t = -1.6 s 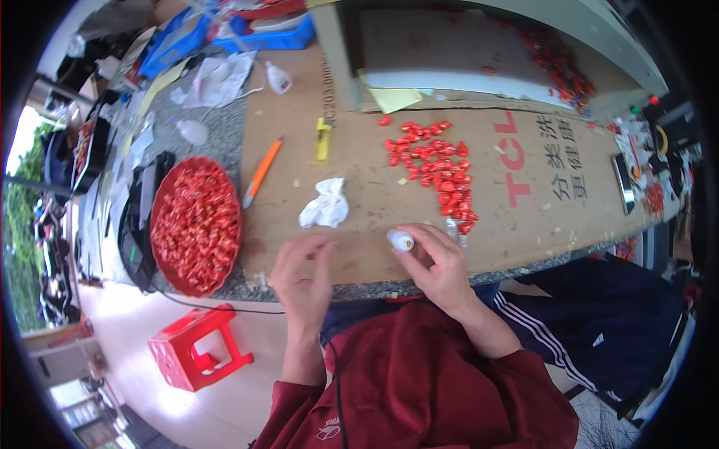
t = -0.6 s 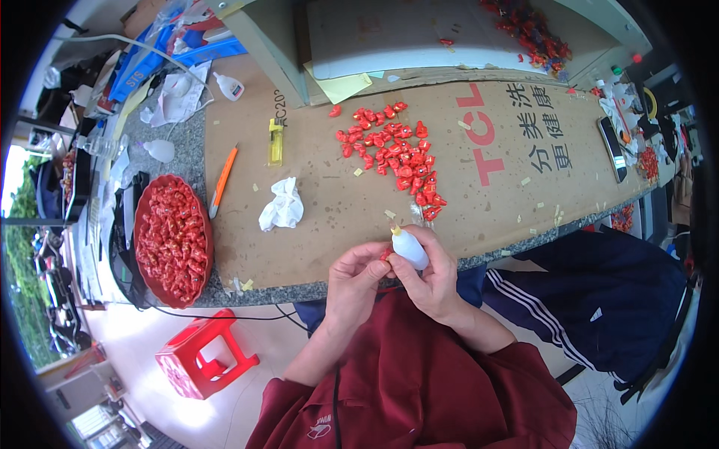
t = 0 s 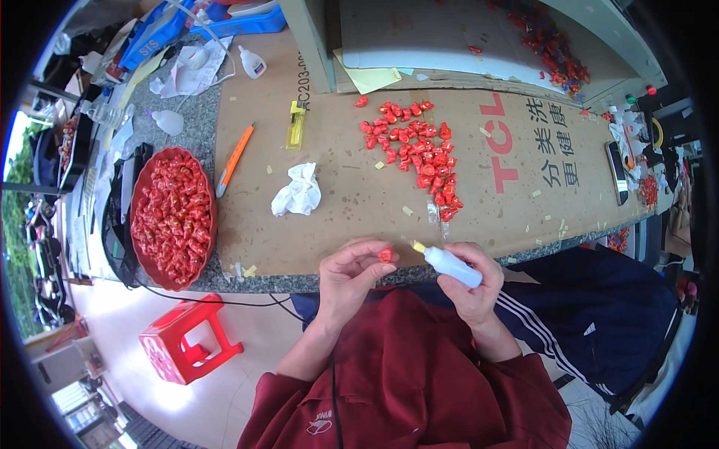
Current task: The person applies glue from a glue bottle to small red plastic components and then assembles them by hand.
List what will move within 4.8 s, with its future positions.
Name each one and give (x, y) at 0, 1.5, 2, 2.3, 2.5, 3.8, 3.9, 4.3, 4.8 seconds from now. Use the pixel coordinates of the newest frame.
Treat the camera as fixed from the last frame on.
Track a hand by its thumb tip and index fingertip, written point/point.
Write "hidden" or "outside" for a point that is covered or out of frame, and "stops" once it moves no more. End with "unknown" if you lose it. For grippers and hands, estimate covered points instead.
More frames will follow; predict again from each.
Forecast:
white glue bottle with yellow nozzle: (452, 266) (440, 280) stops
right hand: (435, 277)/(449, 248) (426, 290)/(433, 263) (426, 290)/(434, 262) (429, 291)/(436, 264) (427, 292)/(434, 265) (432, 286)/(440, 259) stops

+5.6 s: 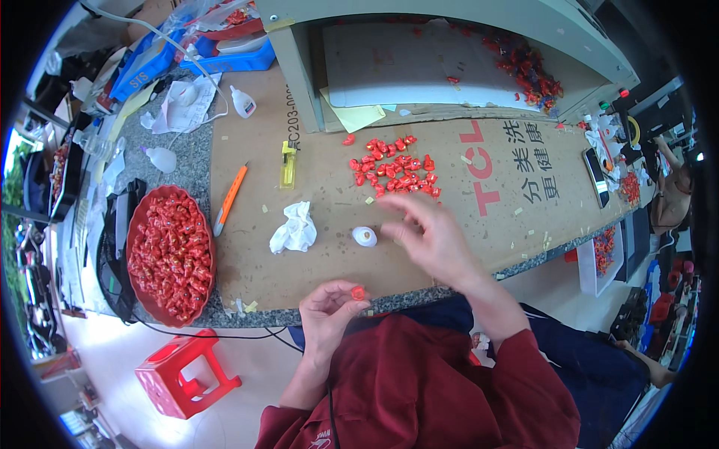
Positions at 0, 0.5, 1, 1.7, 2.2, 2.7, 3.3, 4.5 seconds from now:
white glue bottle with yellow nozzle: (364, 236) (364, 236) (364, 236) (364, 236) (364, 236) (364, 236) (364, 236) (471, 270)
red plastic body piece: (358, 293) (373, 295) (404, 306) (403, 305) (396, 306) (394, 305) (211, 269) (234, 281)
small red plastic head piece: (349, 140) (375, 159) (414, 296) (408, 297) (402, 299) (400, 299) (216, 264) (241, 277)
left hand: (361, 299)/(354, 285) (372, 304)/(365, 287) (402, 311)/(400, 295) (401, 310)/(399, 295) (393, 310)/(392, 297) (392, 310)/(390, 297) (227, 279)/(213, 267) (405, 208)/(409, 188)
right hand: (389, 227)/(385, 199) (383, 168)/(378, 163) (410, 316)/(412, 287) (412, 302)/(407, 288) (406, 304)/(401, 291) unknown

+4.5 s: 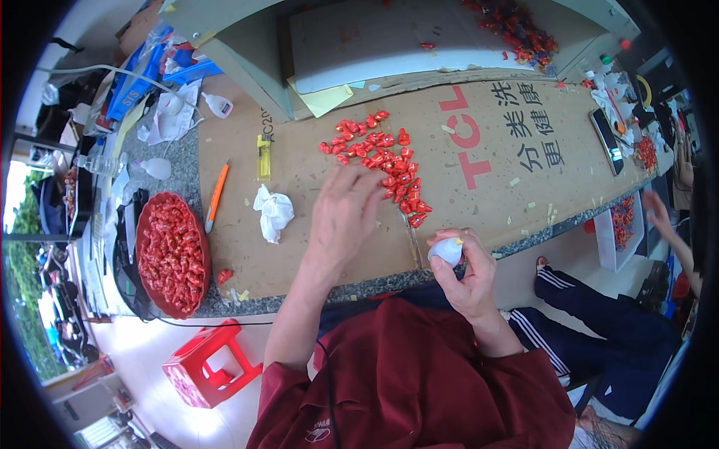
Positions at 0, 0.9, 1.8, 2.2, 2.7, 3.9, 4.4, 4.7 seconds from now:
white glue bottle with yellow nozzle: (446, 251) (445, 249) (410, 274) (407, 271) (426, 287) (418, 290) stops
red plastic body piece: hidden (379, 229) (374, 282) (377, 279) (362, 278) stops
left hand: (373, 190)/(373, 170) (374, 235)/(376, 219) (369, 287)/(359, 264) (378, 289)/(375, 269) (366, 285)/(360, 269) stops
right hand: (434, 260)/(442, 234) (425, 258)/(434, 235) (384, 285)/(389, 263) (384, 283)/(386, 260) (406, 299)/(412, 267) (399, 303)/(403, 274) unknown

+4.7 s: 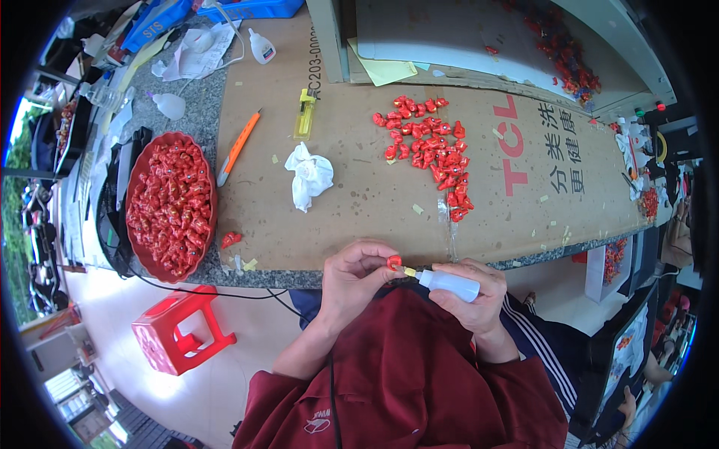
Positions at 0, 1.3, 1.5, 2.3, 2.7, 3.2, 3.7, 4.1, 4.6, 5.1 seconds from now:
white glue bottle with yellow nozzle: (448, 284) (454, 279) (455, 279) (461, 273) (408, 227) (413, 253) (409, 253) (398, 222) stops
red plastic body piece: (394, 262) (389, 258) (390, 259) (389, 261) (369, 264) (375, 278) (383, 284) (367, 272) (387, 273) (389, 271)
left hand: (394, 269)/(392, 252) (391, 266)/(387, 251) (392, 267)/(388, 250) (392, 272)/(387, 252) (377, 278)/(366, 258) (387, 293)/(374, 268) (395, 302)/(382, 277) (381, 283)/(364, 265) (392, 282)/(382, 264) (393, 282)/(385, 262)
right hand: (430, 296)/(438, 266) (434, 289)/(444, 260) (434, 289)/(445, 260) (439, 283)/(450, 253) (400, 239)/(406, 210) (400, 258)/(410, 235) (404, 257)/(417, 239) (386, 235)/(398, 208) (482, 221)/(483, 214) (413, 165)/(413, 158)

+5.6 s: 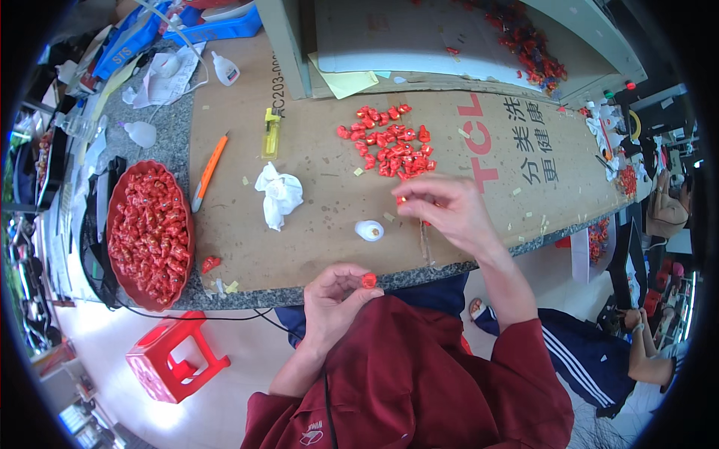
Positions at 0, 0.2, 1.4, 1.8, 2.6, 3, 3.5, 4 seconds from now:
white glue bottle with yellow nozzle: (368, 230) (368, 230) (368, 230) (368, 230) (368, 230) (476, 232) (466, 224) (431, 262)
red plastic body piece: (368, 280) (395, 283) (402, 299) (397, 297) (302, 243) stops
small red plastic head piece: (401, 201) (417, 268) (408, 292) (402, 290) (306, 233) stops
red plastic body piece: hidden hidden hidden hidden (433, 217) (433, 217) (447, 215) (389, 253)
left hand: (376, 290)/(365, 272) (395, 294)/(391, 274) (393, 301)/(399, 289) (388, 298)/(392, 288) (313, 250)/(296, 234) (424, 240)/(417, 222) (433, 225)/(434, 208) (388, 262)/(380, 238)
right hand: (405, 213)/(402, 201) (423, 269)/(419, 258) (412, 299)/(413, 284) (407, 298)/(407, 283) (378, 246)/(387, 215) (462, 239)/(477, 217) (454, 232)/(462, 215) (417, 278)/(425, 245)

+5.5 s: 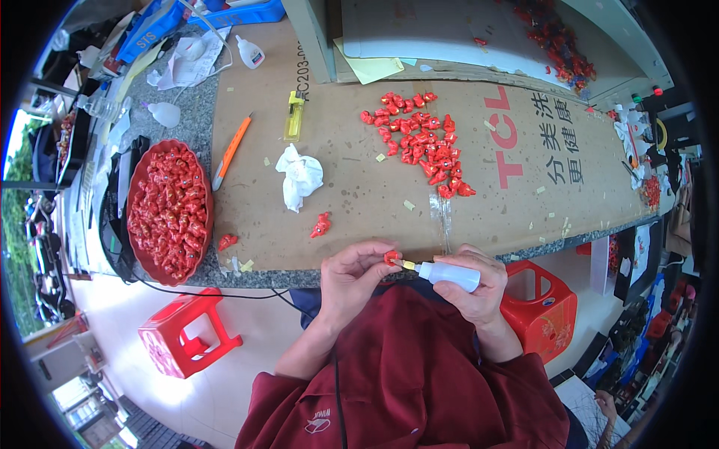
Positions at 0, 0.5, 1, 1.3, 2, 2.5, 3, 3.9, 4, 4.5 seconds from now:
white glue bottle with yellow nozzle: (449, 275) (451, 275) (452, 274) (450, 274) (450, 272) (450, 273) (455, 269) (449, 266) (449, 266) (389, 201)
red plastic body piece: hidden (392, 257) (392, 256) (392, 255) (385, 250) (385, 249) (385, 252) (390, 255) (389, 254) (372, 259)
right hand: (432, 286)/(439, 258) (433, 285)/(441, 258) (434, 285)/(441, 257) (433, 284)/(440, 256) (433, 283)/(440, 255) (432, 282)/(439, 255) (436, 280)/(445, 252) (432, 278)/(440, 252) (433, 278)/(441, 251) (388, 212)/(392, 191)

